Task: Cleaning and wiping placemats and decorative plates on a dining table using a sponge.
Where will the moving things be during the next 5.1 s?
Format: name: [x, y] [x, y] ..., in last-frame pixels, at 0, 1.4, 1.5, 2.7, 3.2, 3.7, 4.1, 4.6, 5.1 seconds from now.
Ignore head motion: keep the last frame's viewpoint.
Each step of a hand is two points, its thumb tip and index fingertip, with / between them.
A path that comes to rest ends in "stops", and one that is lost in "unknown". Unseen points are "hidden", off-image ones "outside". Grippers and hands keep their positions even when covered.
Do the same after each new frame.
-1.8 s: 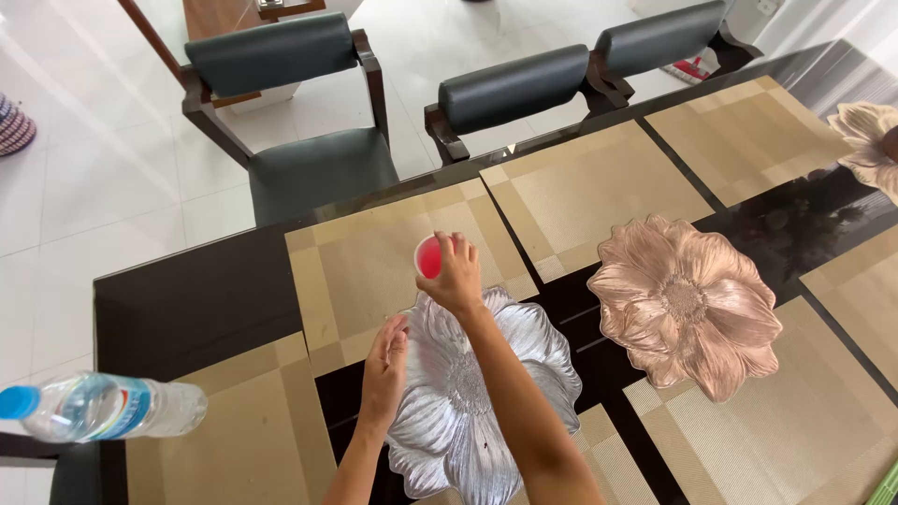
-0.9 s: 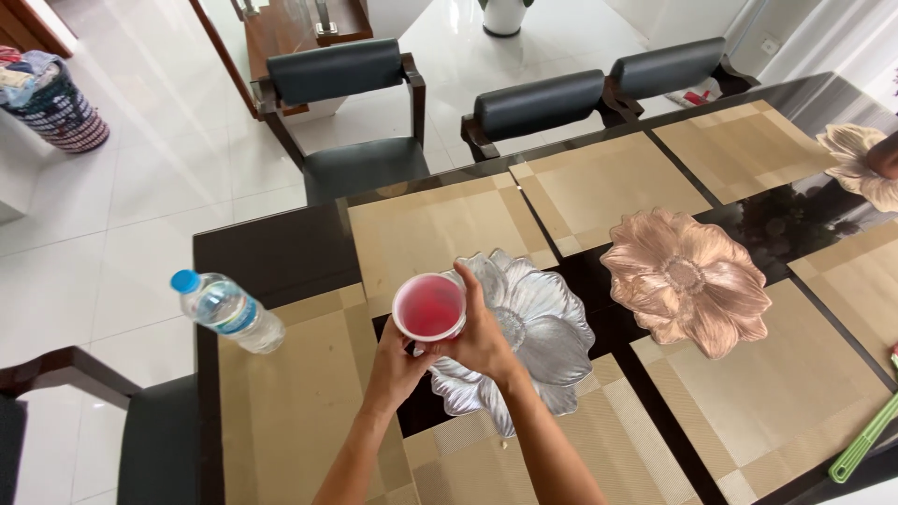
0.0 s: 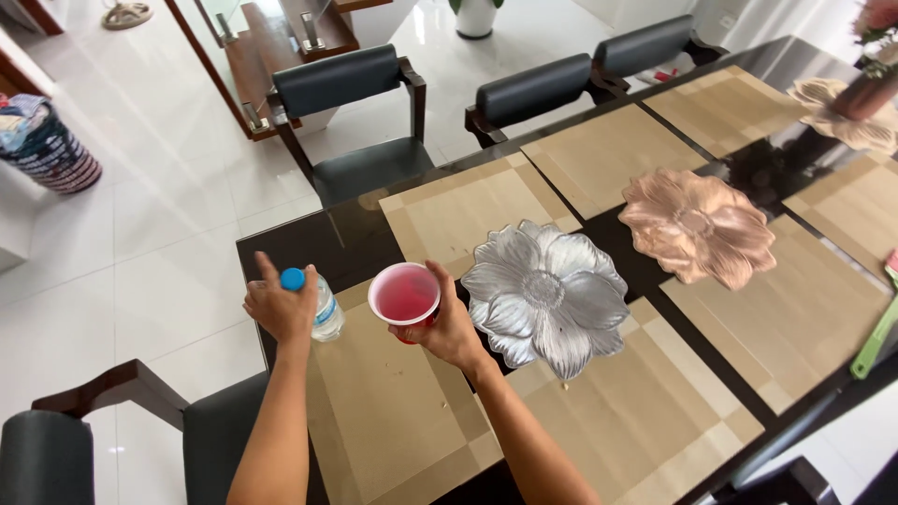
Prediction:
red plastic cup: [406, 299] outside outside hidden hidden hidden hidden hidden hidden
clear water bottle with blue cap: [316, 304] outside outside hidden hidden hidden hidden hidden hidden
left hand: [314, 268]/[257, 257] outside outside unknown
right hand: [393, 332]/[429, 262] outside unknown

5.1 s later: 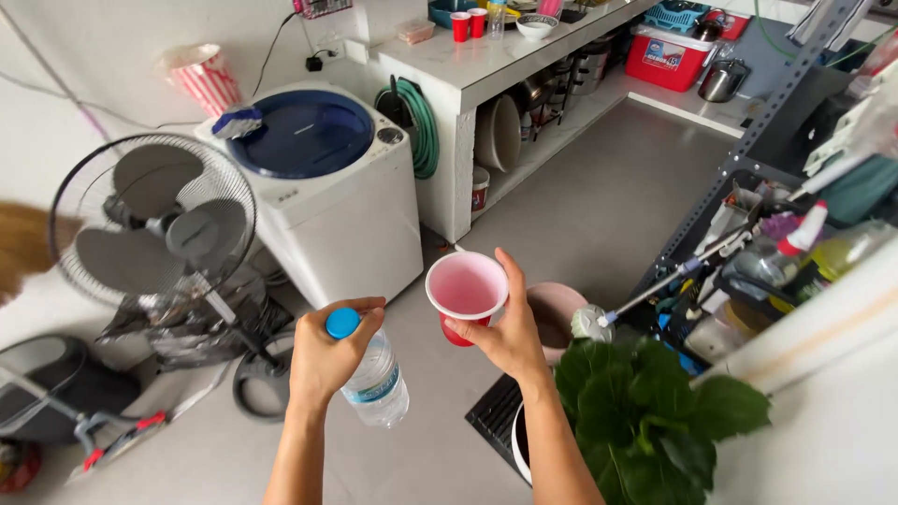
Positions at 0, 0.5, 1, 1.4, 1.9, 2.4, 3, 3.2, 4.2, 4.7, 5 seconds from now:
red plastic cup: [466, 292] [476, 136] [502, 69] [522, 24] [525, 4] [514, 5] outside outside hidden hidden hidden
clear water bottle with blue cap: [369, 373] [414, 180] [452, 100] [480, 48] [499, 15] [492, 6] outside outside hidden hidden hidden
left hand: [376, 316]/[378, 307] [423, 136]/[424, 134] [460, 64]/[461, 65] [487, 14]/[487, 15] outside outside outside outside outside outside outside
right hand: [449, 322]/[502, 251] [466, 171]/[510, 139] [495, 100]/[530, 79] [514, 53]/[542, 36] [514, 26]/[537, 17] [504, 25]/[523, 16] outside outside outside outside outside

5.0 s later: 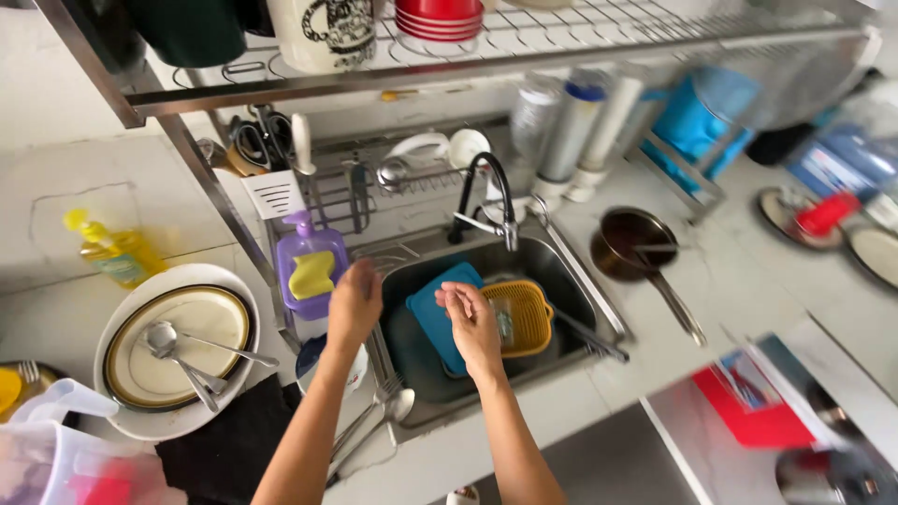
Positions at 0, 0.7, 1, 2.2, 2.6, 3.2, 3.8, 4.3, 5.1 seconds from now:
yellow and green sponge: [312, 274] [320, 263] [394, 269] [525, 267] [509, 285] [493, 279] [505, 275] [541, 216] [483, 280]
left hand: [374, 275]/[366, 261] [331, 278]/[310, 261] [388, 264]/[378, 264] [517, 260]/[512, 259] [504, 265]/[503, 262] [461, 260]/[466, 270] [491, 272]/[496, 270] [505, 247]/[506, 269] [467, 292]/[477, 290]
right hand: [448, 294]/[443, 288] [426, 256]/[420, 253] [475, 251]/[474, 247] [538, 247]/[517, 243] [503, 265]/[493, 262] [499, 260]/[494, 246] [499, 254]/[497, 252] [528, 216]/[516, 204] [488, 254]/[481, 255]

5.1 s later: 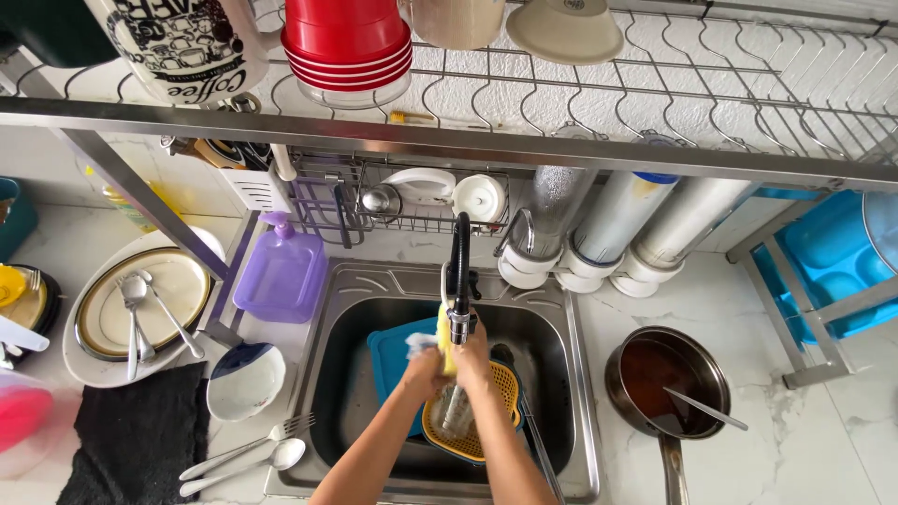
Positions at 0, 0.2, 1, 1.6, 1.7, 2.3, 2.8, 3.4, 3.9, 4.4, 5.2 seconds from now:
yellow and green sponge: [448, 341] [474, 296] [453, 351] [416, 327] [386, 336] [87, 461] outside outside outside outside outside
left hand: [435, 343]/[447, 345] [465, 337]/[463, 342] [440, 335]/[432, 327] [362, 366]/[360, 367] [338, 373]/[344, 368] [0, 456]/outside outside outside outside outside unknown
right hand: [453, 317]/[450, 313] [467, 293]/[486, 280] [442, 332]/[442, 318] [401, 340]/[412, 311] [381, 336]/[397, 309] [106, 429]/[78, 434] outside outside outside outside outside

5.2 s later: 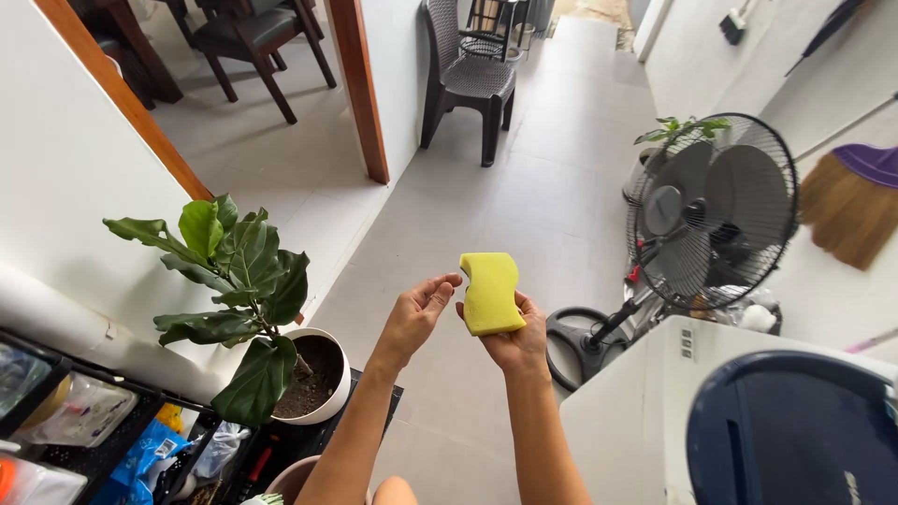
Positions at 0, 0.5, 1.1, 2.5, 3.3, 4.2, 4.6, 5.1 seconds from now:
yellow and green sponge: [491, 292] [434, 214] [402, 124] outside outside outside outside outside
left hand: [449, 285]/[459, 278] [399, 194]/[411, 195] [378, 109]/[386, 115] outside outside outside outside outside
right hand: [513, 291]/[495, 279] [453, 211]/[435, 199] [420, 119]/[400, 118] outside outside outside outside outside

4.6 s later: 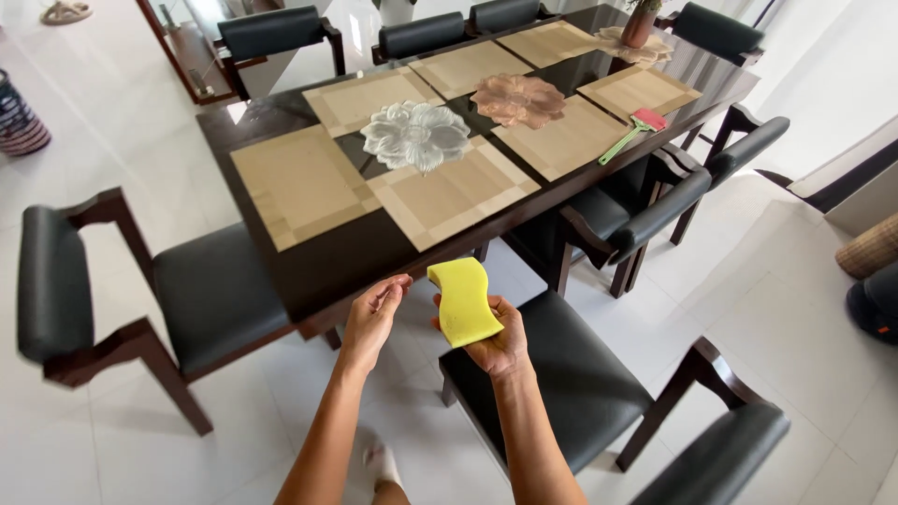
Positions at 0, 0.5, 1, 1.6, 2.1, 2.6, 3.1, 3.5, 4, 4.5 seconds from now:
yellow and green sponge: [463, 300] [461, 176] [444, 147] [422, 168] [409, 179] [409, 169] [426, 147] [469, 142] [423, 173] [423, 163]
beige woven placemat: [452, 191] [452, 191] [452, 191] [452, 191] [457, 191] [462, 199] [458, 204] [451, 189] [442, 206] [454, 206]
left hand: [400, 285]/[408, 277] [409, 167]/[415, 166] [396, 173]/[398, 174] [409, 201]/[398, 201] [407, 217]/[380, 220] [404, 219]/[397, 224] [401, 215]/[394, 223] [397, 195]/[392, 206] [380, 212]/[379, 216] [391, 218]/[388, 225]
right hand: [483, 297]/[455, 281] [475, 174]/[457, 167] [456, 135]/[441, 143] [420, 163]/[419, 159] [419, 188]/[406, 184] [420, 176]/[408, 172] [439, 160]/[429, 149] [475, 151]/[466, 143] [433, 186]/[423, 176] [436, 175]/[426, 167]

